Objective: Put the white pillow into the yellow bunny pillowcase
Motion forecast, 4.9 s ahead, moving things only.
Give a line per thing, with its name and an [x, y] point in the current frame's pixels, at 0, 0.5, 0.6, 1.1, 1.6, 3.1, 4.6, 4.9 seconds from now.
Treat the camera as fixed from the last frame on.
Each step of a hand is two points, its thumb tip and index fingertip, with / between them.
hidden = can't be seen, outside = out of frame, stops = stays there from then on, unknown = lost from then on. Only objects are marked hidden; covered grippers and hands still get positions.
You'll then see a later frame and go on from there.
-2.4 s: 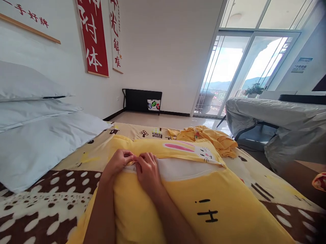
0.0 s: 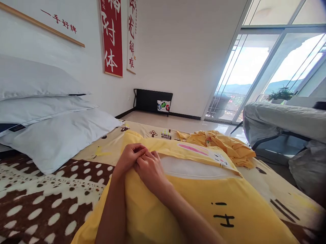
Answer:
yellow bunny pillowcase: [183, 195] [167, 196] [167, 197] [166, 198] [164, 196] [164, 194] [169, 195] [168, 194]
white pillow: [188, 169] [196, 171] [197, 171] [197, 171] [202, 174] [213, 175] [207, 175] [208, 175]
left hand: [147, 151]/[147, 154] [137, 159]/[137, 160] [136, 159]/[138, 160] [135, 158]/[134, 161] [135, 158]/[139, 159] [147, 150]/[146, 157] [151, 151]/[148, 158] [151, 151]/[147, 158]
right hand: [137, 162]/[139, 167] [139, 157]/[141, 162] [140, 157]/[142, 162] [138, 161]/[143, 163] [140, 155]/[145, 158] [156, 156]/[158, 161] [159, 159]/[159, 165] [164, 159]/[164, 165]

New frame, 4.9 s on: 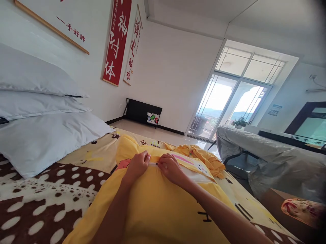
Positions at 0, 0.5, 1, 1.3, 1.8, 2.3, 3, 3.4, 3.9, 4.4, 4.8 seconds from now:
yellow bunny pillowcase: [163, 193] [162, 192] [164, 192] [164, 192] [166, 189] [167, 177] [182, 177] [177, 179] [175, 177] [173, 181] [171, 180]
white pillow: [194, 176] [202, 178] hidden hidden hidden hidden hidden hidden hidden hidden hidden
left hand: [149, 156]/[146, 162] [149, 156]/[146, 163] [148, 157]/[145, 164] [149, 157]/[145, 164] [149, 154]/[145, 161] [123, 155]/[124, 163] [178, 175]/[186, 167] [192, 171]/[192, 175] [191, 171]/[191, 178] stops
right hand: [160, 164]/[159, 168] [170, 168]/[170, 174] [184, 170]/[184, 176] [189, 171]/[189, 177] [198, 171]/[201, 178] [200, 170]/[198, 170] [200, 174]/[196, 176] [205, 180]/[201, 183] [208, 185]/[205, 187] [213, 183]/[213, 190] [216, 183]/[215, 188]

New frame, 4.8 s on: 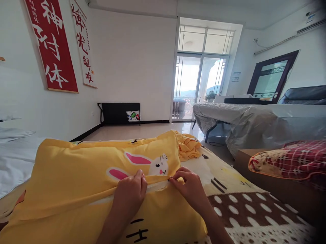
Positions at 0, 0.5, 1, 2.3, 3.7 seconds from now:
left hand: [141, 177]/[141, 185] [152, 178]/[144, 193] stops
right hand: [172, 178]/[172, 184] [177, 178]/[179, 182] [176, 179]/[178, 183] [177, 178]/[178, 183] [174, 180]/[172, 181]

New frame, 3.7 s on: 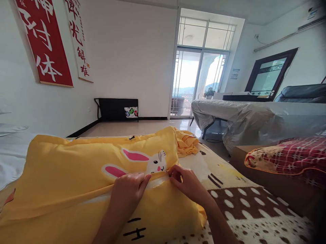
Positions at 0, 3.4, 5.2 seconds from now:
yellow bunny pillowcase: [110, 200] [134, 188] [129, 200]
left hand: [148, 175]/[140, 190] [69, 176]/[69, 181] [87, 194]/[82, 199]
right hand: [172, 176]/[170, 177] [189, 170]/[190, 172] [113, 178]/[120, 162]

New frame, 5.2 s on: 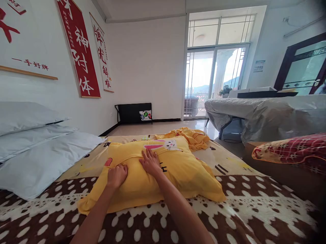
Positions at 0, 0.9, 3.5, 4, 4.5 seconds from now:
yellow bunny pillowcase: [150, 173] [148, 172] [146, 182] [149, 185] [150, 184]
left hand: [125, 166]/[121, 170] [146, 154]/[145, 148] [98, 199]/[98, 201] [92, 212]/[95, 212] unknown
right hand: [140, 157]/[143, 149] [146, 162]/[146, 155] [213, 194]/[212, 193] [218, 203]/[227, 216] [223, 197]/[230, 202]

